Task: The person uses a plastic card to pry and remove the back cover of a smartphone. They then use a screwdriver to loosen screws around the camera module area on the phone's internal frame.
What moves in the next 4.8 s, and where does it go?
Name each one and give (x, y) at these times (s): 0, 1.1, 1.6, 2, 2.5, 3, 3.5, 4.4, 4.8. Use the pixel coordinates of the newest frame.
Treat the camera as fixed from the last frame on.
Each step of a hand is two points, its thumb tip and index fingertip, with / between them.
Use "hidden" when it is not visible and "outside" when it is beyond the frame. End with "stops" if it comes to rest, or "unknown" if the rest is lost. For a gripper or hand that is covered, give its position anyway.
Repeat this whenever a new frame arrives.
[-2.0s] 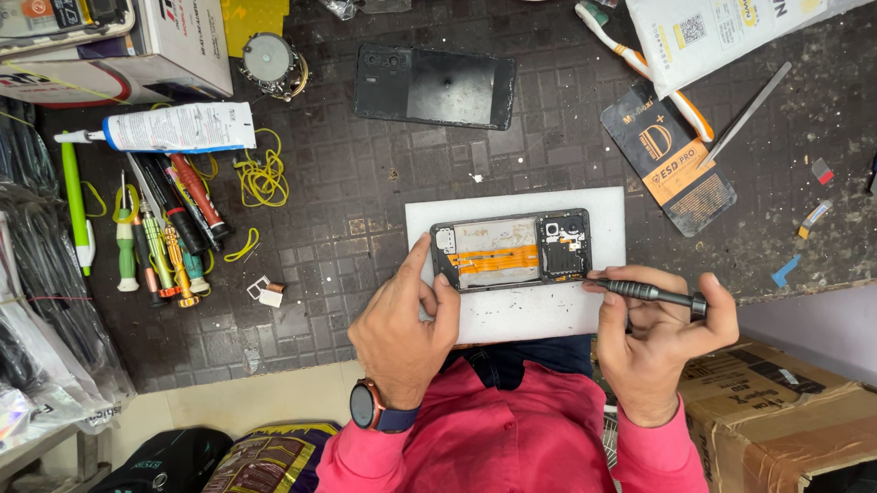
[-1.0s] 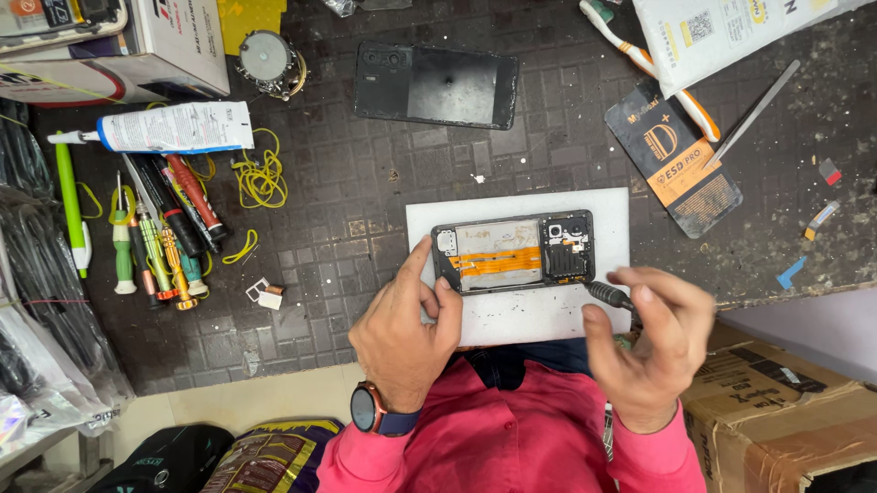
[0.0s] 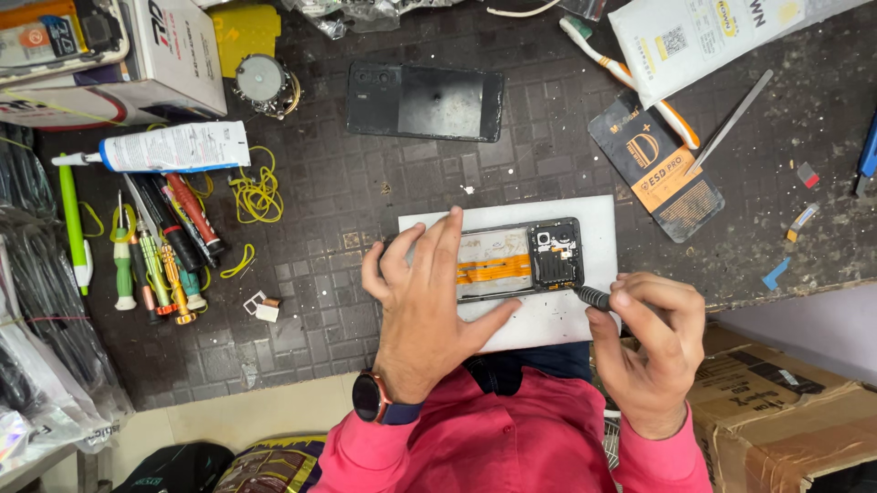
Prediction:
left hand: (517, 307)/(454, 214) (509, 313)/(474, 243) (507, 316)/(477, 248) (505, 318)/(474, 247) (505, 316)/(475, 246) (504, 315)/(478, 245) (504, 315)/(480, 249) (504, 317)/(483, 256) (506, 315)/(484, 257)
right hand: (591, 303)/(620, 292) (609, 312)/(626, 294) (603, 315)/(631, 294) (596, 315)/(623, 303) (594, 311)/(634, 302) (607, 314)/(635, 295) (606, 312)/(641, 297) (614, 312)/(647, 300) (604, 307)/(633, 298)

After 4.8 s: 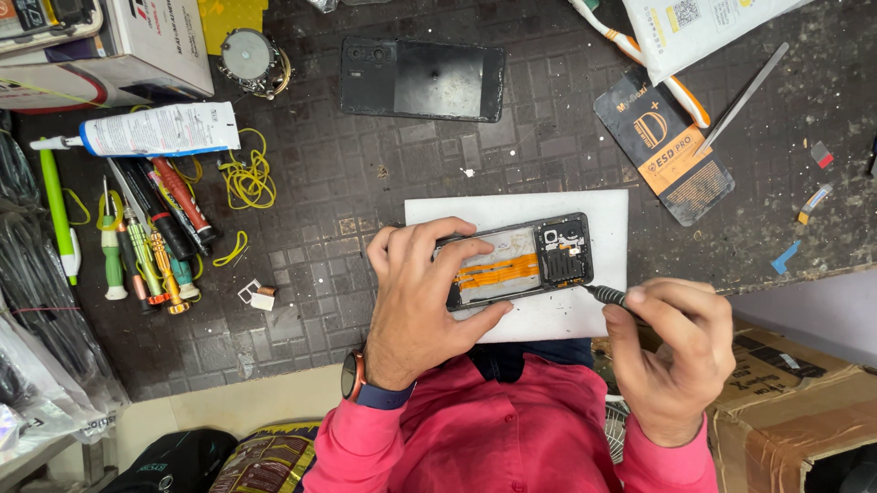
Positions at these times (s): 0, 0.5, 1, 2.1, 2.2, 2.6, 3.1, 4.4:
black precision screwdriver: (619, 299) (624, 302) (622, 305) (622, 303) (622, 298) (619, 301) (616, 303) (644, 307)
right hand: (612, 299)/(644, 291) (618, 304)/(649, 282) (623, 306)/(656, 291) (605, 298)/(646, 284) (608, 304)/(652, 282) (612, 303)/(654, 286) (619, 310)/(640, 293) (617, 310)/(707, 284)

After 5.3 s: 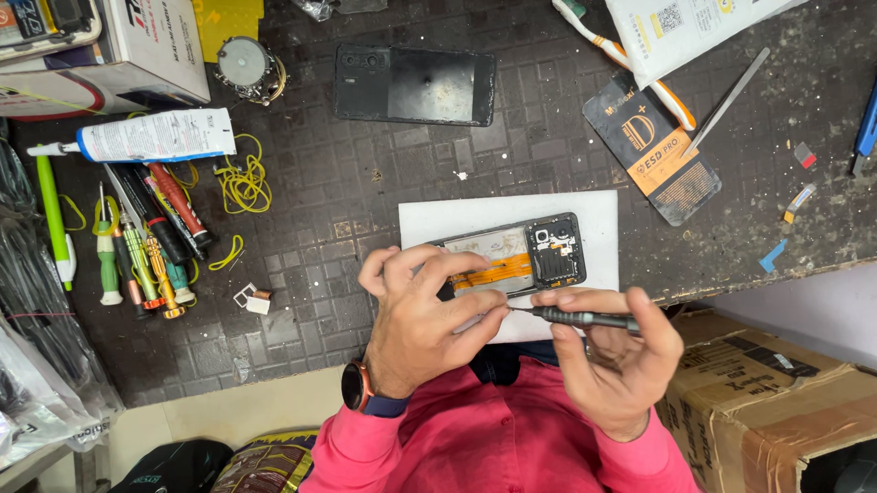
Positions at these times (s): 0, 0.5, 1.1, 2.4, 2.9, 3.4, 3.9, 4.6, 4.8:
black precision screwdriver: (578, 318) (655, 299) (643, 295) (627, 299) (626, 299) (623, 307) (630, 299) (631, 294) (635, 293)
left hand: (499, 311)/(497, 303) (459, 267)/(456, 259) (488, 285)/(485, 277) (476, 276)/(474, 267) (472, 272)/(471, 262) stops
right hand: (561, 323)/(639, 291) (629, 300)/(718, 281) (616, 296)/(692, 275) (618, 304)/(654, 285) (623, 303)/(660, 293) (613, 303)/(652, 291) (613, 296)/(667, 280) (622, 292)/(671, 272) (631, 294)/(674, 270)

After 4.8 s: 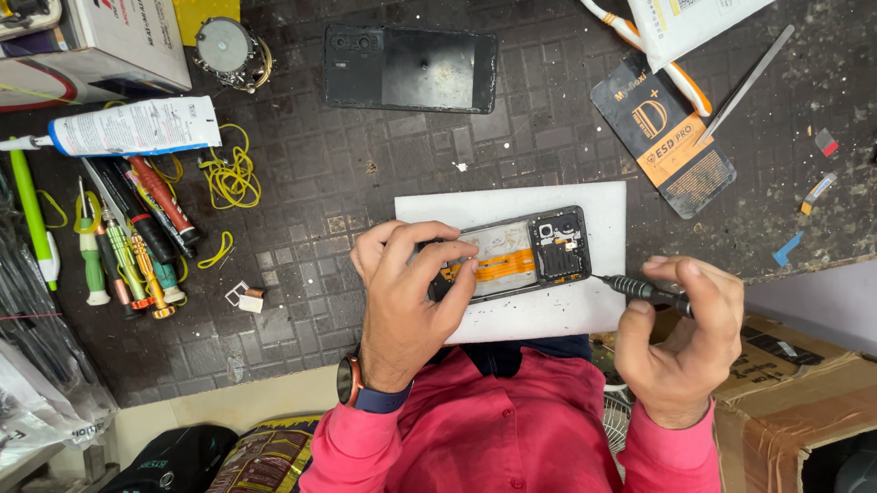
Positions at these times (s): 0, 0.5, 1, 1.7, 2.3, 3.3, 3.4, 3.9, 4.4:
left hand: (470, 267)/(468, 255) (470, 266)/(468, 254) (470, 267)/(474, 252) (501, 307)/(465, 225) (494, 301)/(463, 229) (486, 293)/(473, 239) (487, 294)/(473, 241) (488, 294)/(483, 257) (494, 297)/(483, 259)
right hand: (637, 290)/(684, 266) (626, 296)/(672, 278) (631, 294)/(673, 277) (630, 292)/(679, 266) (623, 289)/(668, 267) (628, 287)/(672, 260) (632, 290)/(674, 261) (615, 287)/(677, 262) (632, 297)/(715, 272)

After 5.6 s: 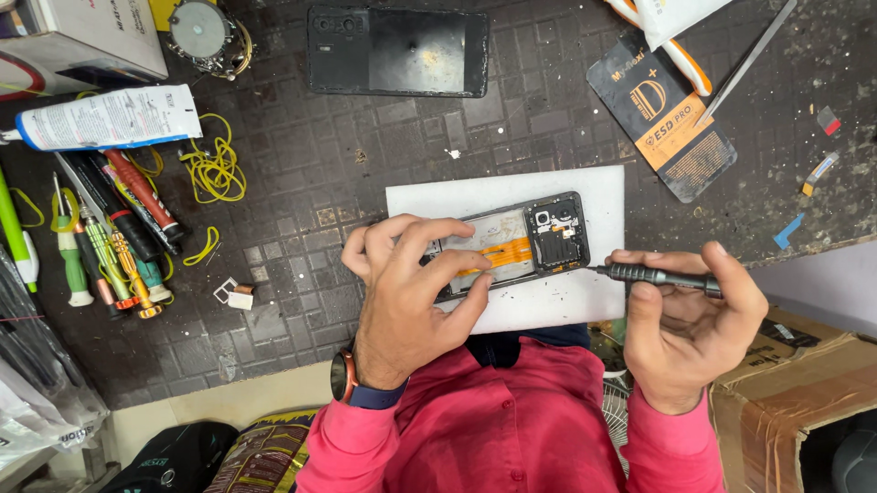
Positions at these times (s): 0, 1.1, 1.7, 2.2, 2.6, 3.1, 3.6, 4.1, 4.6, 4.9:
black precision screwdriver: (656, 277) (577, 288) (593, 285) (584, 287) (581, 285) (591, 285) (581, 288) (589, 284) (582, 287) (581, 288)
left hand: (484, 280)/(480, 271) (444, 275)/(470, 257) (438, 276)/(466, 252) (437, 278)/(465, 254) (435, 278)/(466, 254) (433, 279)/(464, 252) (430, 281)/(465, 255) (427, 284)/(462, 257) stops
right hand: (639, 278)/(708, 255) (558, 295)/(593, 285) (583, 282)/(618, 259) (575, 293)/(611, 274) (566, 290)/(604, 272) (591, 288)/(619, 263) (574, 292)/(609, 273) (600, 291)/(613, 262) (576, 292)/(605, 271) (576, 296)/(606, 275)

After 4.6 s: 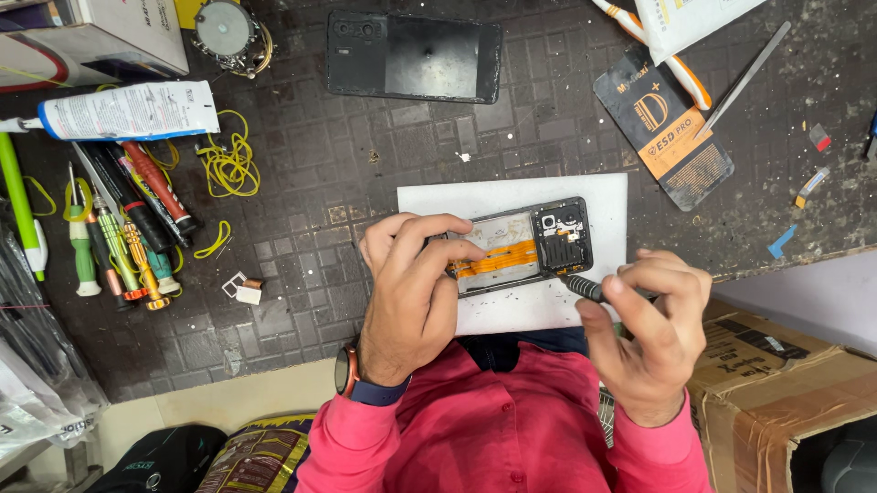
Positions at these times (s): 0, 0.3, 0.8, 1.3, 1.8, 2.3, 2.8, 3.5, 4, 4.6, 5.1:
black precision screwdriver: (589, 289) (588, 289) (601, 283) (595, 284) (605, 284) (593, 300) (659, 275) (655, 261) (638, 251) (629, 255) (623, 259)
left hand: (436, 280)/(472, 255) (433, 285)/(471, 257) (406, 282)/(431, 256) (404, 281)/(429, 255) (449, 283)/(461, 264) (521, 307)/(507, 288) (500, 278)/(499, 273) (506, 282)/(502, 274) (506, 285)/(500, 274) (505, 287)/(500, 276) (506, 288)/(497, 268)
right hand: (582, 294)/(613, 273) (582, 298)/(614, 276) (610, 293)/(639, 253) (589, 289)/(621, 259) (603, 293)/(648, 251) (592, 306)/(648, 269) (643, 276)/(710, 259) (640, 262)/(700, 243) (621, 259)/(667, 222) (625, 266)/(666, 225) (606, 268)/(656, 244)

